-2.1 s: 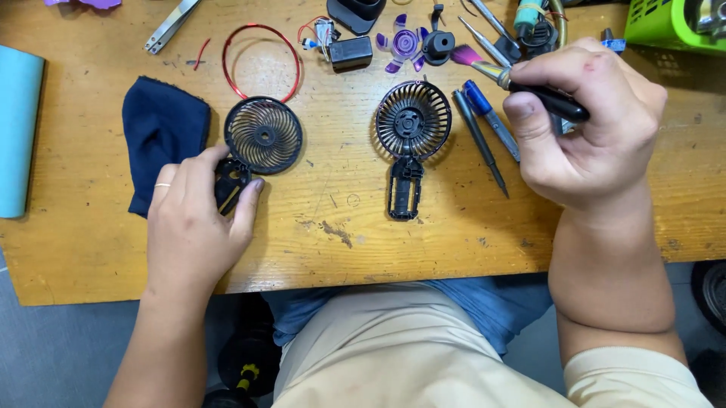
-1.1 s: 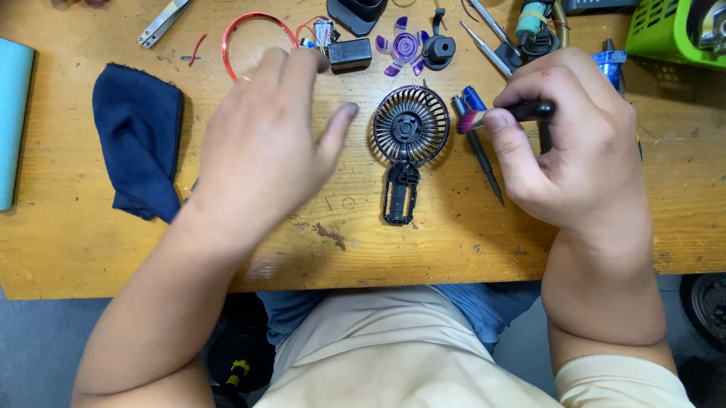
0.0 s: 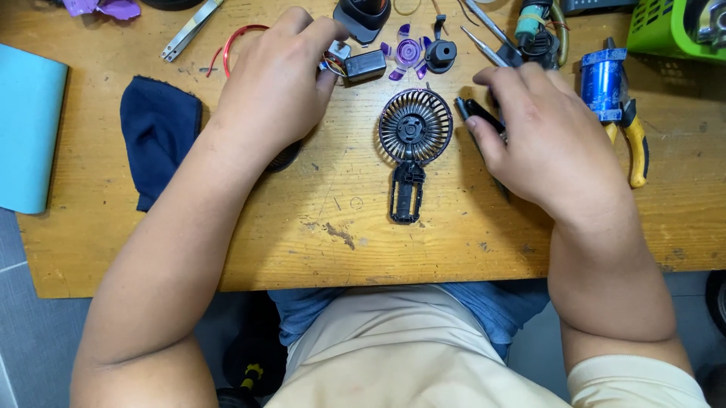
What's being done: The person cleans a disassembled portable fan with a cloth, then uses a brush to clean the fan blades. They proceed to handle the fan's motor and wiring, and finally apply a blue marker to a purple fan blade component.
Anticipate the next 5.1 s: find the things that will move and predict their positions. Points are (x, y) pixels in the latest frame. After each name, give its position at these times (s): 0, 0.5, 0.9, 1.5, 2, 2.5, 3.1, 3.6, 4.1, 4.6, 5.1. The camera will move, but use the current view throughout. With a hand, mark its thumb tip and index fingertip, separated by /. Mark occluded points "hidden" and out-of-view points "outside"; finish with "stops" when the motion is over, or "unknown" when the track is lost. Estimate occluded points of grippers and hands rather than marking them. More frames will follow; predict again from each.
black rear fan housing with handle: (413, 141) (413, 141) (424, 153) stops
small motor wired to a black battery: (349, 63) (366, 75) (425, 118) (454, 119) (435, 113) (420, 130) (429, 115) stops
left hand: (328, 68)/(346, 31) (347, 89)/(352, 48) (408, 113)/(433, 76) (433, 150)/(443, 115) (394, 127)/(425, 103) (393, 155)/(413, 131) (413, 134)/(428, 108) (415, 140)/(434, 108) (418, 146)/(434, 105) (415, 144)/(430, 105) (414, 141)/(432, 102)
right hand: (473, 121)/(481, 78) (449, 110)/(460, 65) (412, 161)/(436, 57) (470, 129)/(486, 49) (464, 130)/(486, 91) (445, 147)/(453, 106) (445, 112)/(445, 100) (442, 114)/(445, 88) (448, 107)/(446, 88) (453, 104)/(447, 82) (452, 104)/(449, 79)

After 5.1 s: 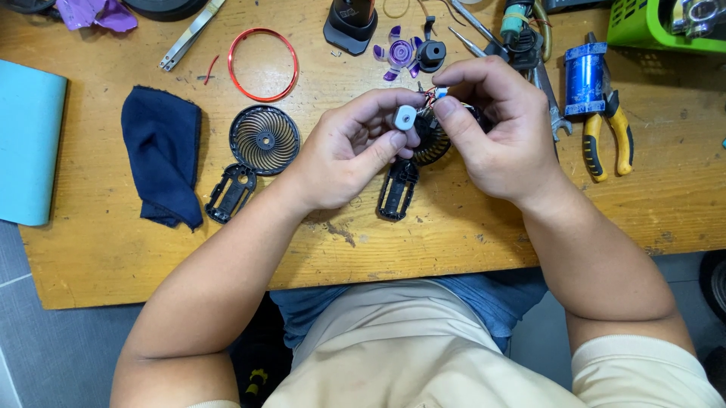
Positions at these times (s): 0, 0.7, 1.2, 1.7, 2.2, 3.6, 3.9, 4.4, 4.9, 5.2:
left hand: (406, 138)/(422, 100) (406, 137)/(420, 99) (405, 138)/(420, 101) (404, 140)/(419, 100) (406, 140)/(421, 103) (391, 121)/(414, 85) (390, 121)/(415, 85) (396, 128)/(416, 89) stops
right hand: (441, 101)/(437, 78) (437, 103)/(436, 80) (437, 103)/(436, 81) (436, 105)/(433, 83) (434, 106)/(431, 87) stops

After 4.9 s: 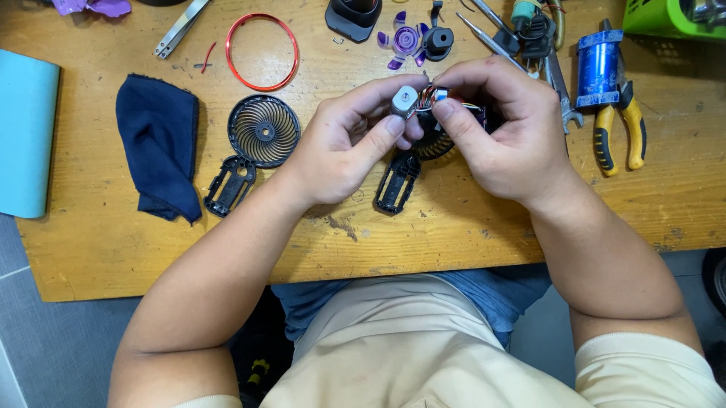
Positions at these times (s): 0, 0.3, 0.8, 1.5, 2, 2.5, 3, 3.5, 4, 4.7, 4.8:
left hand: (403, 122)/(424, 82) (403, 122)/(424, 82) (404, 124)/(425, 83) (403, 123)/(424, 83) (404, 124)/(424, 85) (404, 124)/(425, 84) (405, 124)/(425, 85) (404, 124)/(425, 85) (389, 117)/(415, 85) (397, 111)/(411, 76) (397, 112)/(409, 74)
right hand: (441, 103)/(438, 83) (440, 103)/(437, 81) (441, 102)/(438, 85) (440, 102)/(437, 82) (441, 101)/(438, 83) (443, 101)/(439, 82) (443, 101)/(440, 86) (441, 101)/(441, 81) (425, 137)/(428, 64) (451, 47)/(435, 30) (443, 43)/(430, 25)

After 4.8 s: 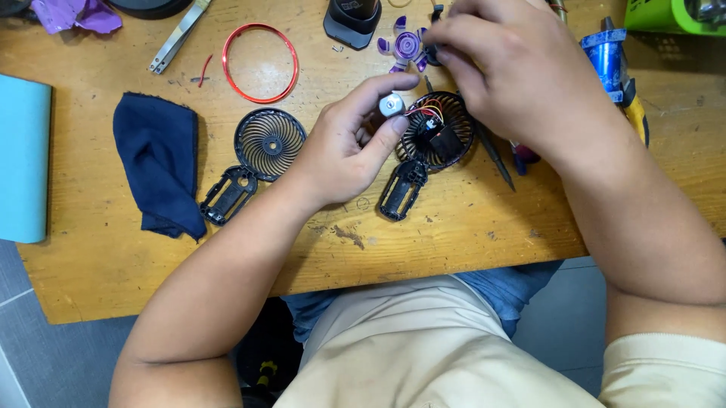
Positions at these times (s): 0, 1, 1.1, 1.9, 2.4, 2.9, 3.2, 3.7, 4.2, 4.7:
small motor wired to a black battery: (417, 117) (424, 119) (424, 126) (416, 130) hidden hidden hidden (418, 133) (425, 126) (428, 123)
purple fan blade: (406, 45) (418, 93) (419, 100) (410, 109) (411, 109) (413, 108) (413, 110) (410, 105) stops
left hand: (403, 122)/(413, 83) (406, 124)/(400, 100) (406, 125)/(400, 100) (401, 128)/(397, 102) (401, 129)/(400, 101) (404, 127)/(401, 101) (404, 126)/(402, 105) (406, 123)/(401, 99) stops

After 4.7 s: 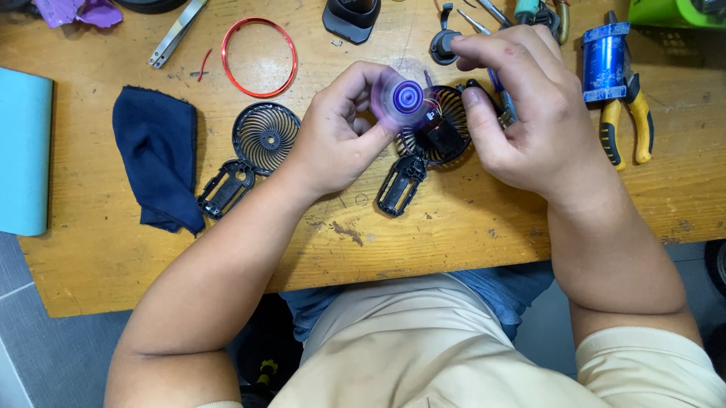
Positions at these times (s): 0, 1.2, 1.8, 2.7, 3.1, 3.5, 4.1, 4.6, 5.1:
black rear fan housing with handle: (425, 144) (425, 144) (420, 162) (436, 143) stops
blue marker: (504, 95) (504, 95) (504, 95) (504, 95) (504, 95) (504, 95) (504, 95) (504, 95) (520, 88)
right hand: (469, 88)/(457, 47) (422, 119)/(449, 109) (420, 123)/(447, 103) (425, 116)/(446, 111) (423, 119)/(446, 109) (424, 120)/(446, 107) (429, 119)/(444, 106) (432, 120)/(445, 109) (447, 130)/(477, 56)

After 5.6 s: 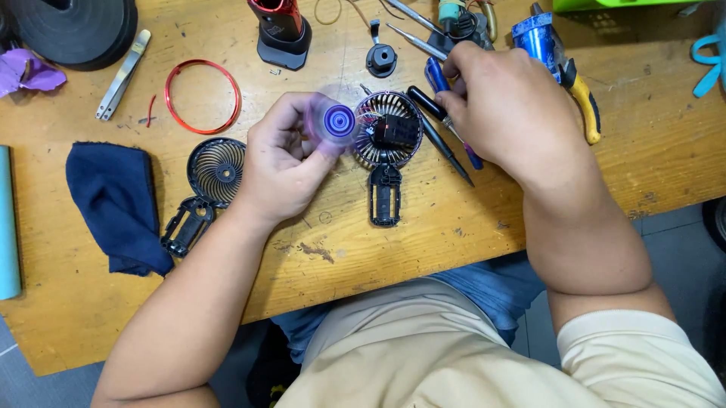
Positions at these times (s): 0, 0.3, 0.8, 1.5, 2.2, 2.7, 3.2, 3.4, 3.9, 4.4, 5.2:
purple fan blade: (338, 120) (341, 121) (345, 120) (352, 129) stops
blue marker: (445, 91) (456, 56) (468, 67) (512, 80) (445, 166) (438, 167) (436, 164) (437, 164) (438, 162) (434, 167) (434, 167)
right hand: (447, 94)/(454, 75) (456, 61)/(456, 35) (442, 68)/(449, 54) (442, 79)/(437, 44) (380, 165)/(381, 143) (375, 166)/(376, 144) (375, 164)/(376, 143) (374, 164)/(376, 143) (375, 162)/(377, 138) (372, 168)/(373, 145) (372, 167)/(375, 144)

